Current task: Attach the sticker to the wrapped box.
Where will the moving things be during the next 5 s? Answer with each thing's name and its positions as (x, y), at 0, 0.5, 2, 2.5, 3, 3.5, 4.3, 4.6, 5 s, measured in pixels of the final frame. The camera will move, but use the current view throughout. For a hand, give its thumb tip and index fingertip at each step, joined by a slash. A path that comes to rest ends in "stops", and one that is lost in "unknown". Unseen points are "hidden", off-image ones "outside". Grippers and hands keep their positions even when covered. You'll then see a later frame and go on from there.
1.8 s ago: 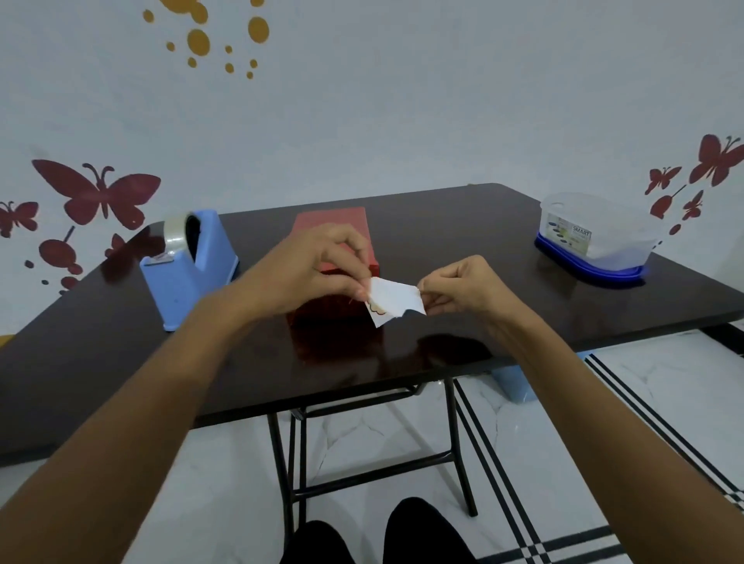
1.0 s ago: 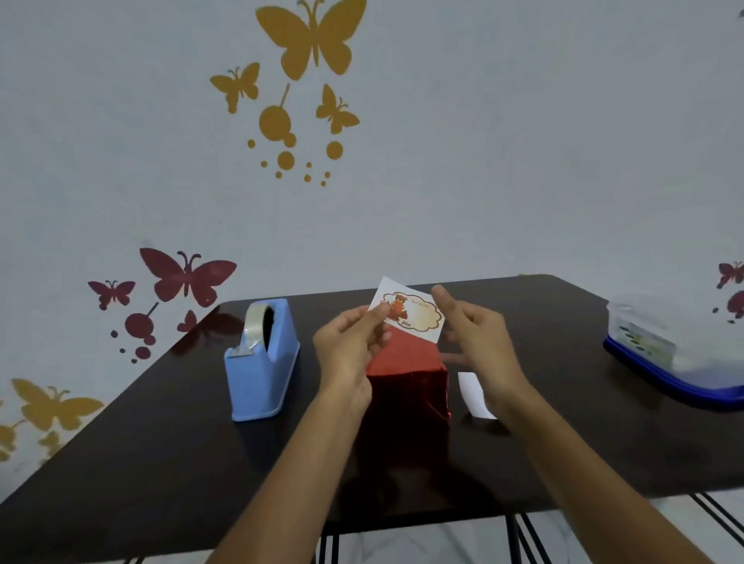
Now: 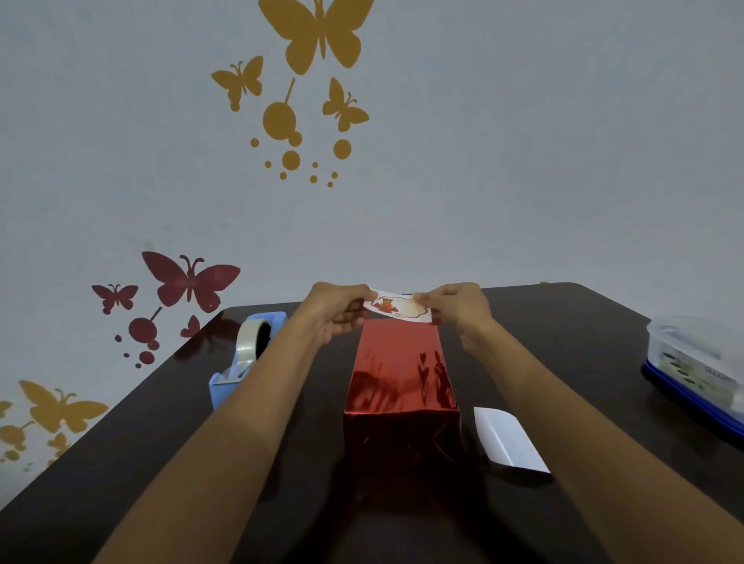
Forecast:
printed gift label sticker: (399, 306) (402, 331) stops
clear plastic container: (701, 361) (701, 361) (701, 361) (701, 361) (701, 361) (701, 361) outside outside (740, 412)
blue oval lid: (694, 400) (694, 400) (694, 400) (694, 400) (694, 400) (694, 400) (699, 399) (591, 299) (737, 355)
left hand: (379, 297)/(371, 299) (389, 322)/(375, 324) (375, 328)/(352, 327) (355, 328)/(372, 342) (338, 299)/(339, 301) (598, 423)/(596, 405) (717, 379)/(632, 352) (586, 272)/(562, 264) outside
right hand: (409, 295)/(420, 300) (405, 319)/(436, 319) (416, 332)/(448, 307) (452, 318)/(433, 336) (468, 296)/(442, 318) (676, 323)/(683, 304) outside outside (734, 421)/outside

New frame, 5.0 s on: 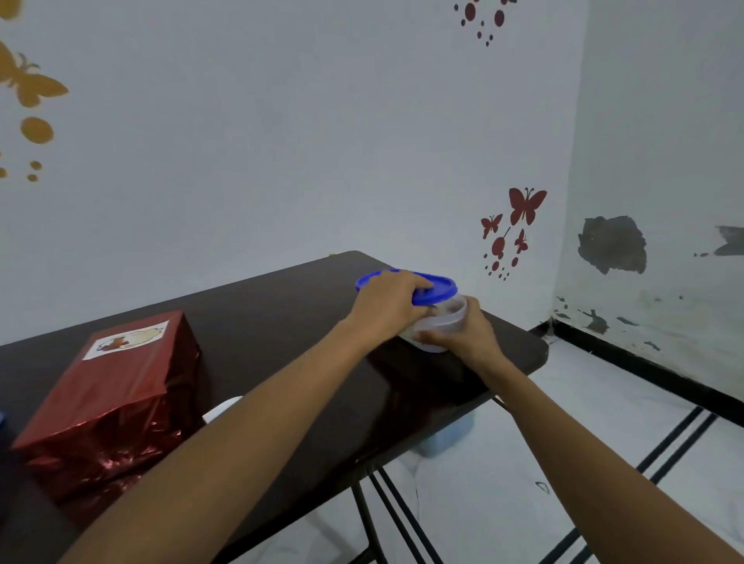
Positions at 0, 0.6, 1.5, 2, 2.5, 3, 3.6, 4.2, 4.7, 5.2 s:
printed gift label sticker: (126, 340) (126, 340) (126, 340) (126, 340) (126, 340) (126, 340) (126, 340) (138, 325) (140, 312) (140, 312)
white sticker backing paper: (222, 408) (222, 408) (222, 408) (222, 408) (222, 408) (222, 408) (222, 408) (222, 408) (222, 408) (242, 276)
red foil-wrapped box: (114, 398) (114, 398) (114, 398) (114, 398) (114, 398) (114, 398) (114, 398) (161, 363) (159, 386) (159, 386)
clear plastic container: (432, 326) (417, 330) (412, 332) (395, 316) (386, 318) stops
blue oval lid: (409, 286) (413, 295) (400, 293) (388, 284) (381, 285) stops
left hand: (435, 304)/(431, 287) (398, 261)/(361, 255) (385, 280)/(354, 282) (365, 282)/(333, 281) outside outside outside (108, 364)/(128, 359) (250, 419)/(269, 377) (256, 298)/(255, 288)
right hand: (408, 336)/(442, 300) (443, 293)/(430, 304) (432, 284)/(417, 296) (432, 257)/(432, 268) outside outside outside (165, 347)/(151, 361) (266, 267)/(259, 296) (274, 258)/(266, 284)

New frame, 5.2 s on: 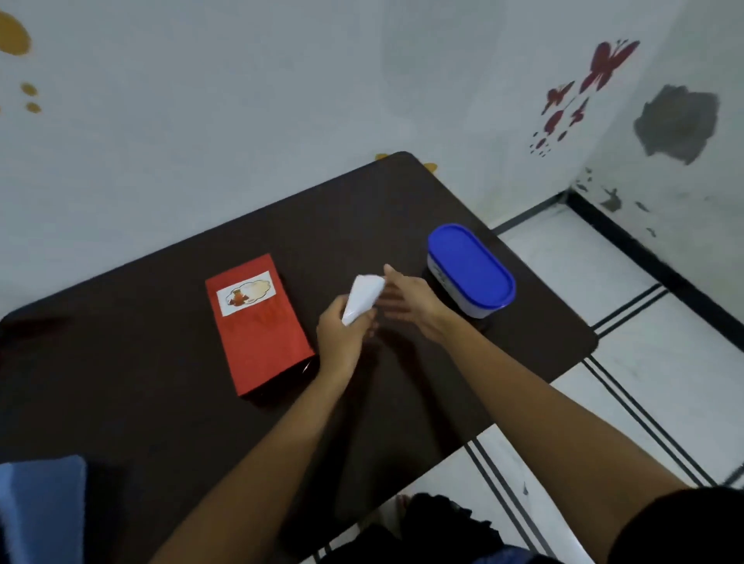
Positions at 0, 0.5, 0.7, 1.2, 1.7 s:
white sticker backing paper: (363, 298) (550, 213) (603, 200) (539, 212) (475, 258)
left hand: (371, 308)/(369, 299) (533, 220)/(535, 223) (586, 209)/(582, 202) (538, 217)/(527, 216) (468, 260)/(466, 260)
right hand: (383, 266)/(370, 282) (555, 208)/(558, 210) (610, 200)/(609, 196) (582, 191)/(570, 199) (494, 243)/(490, 252)

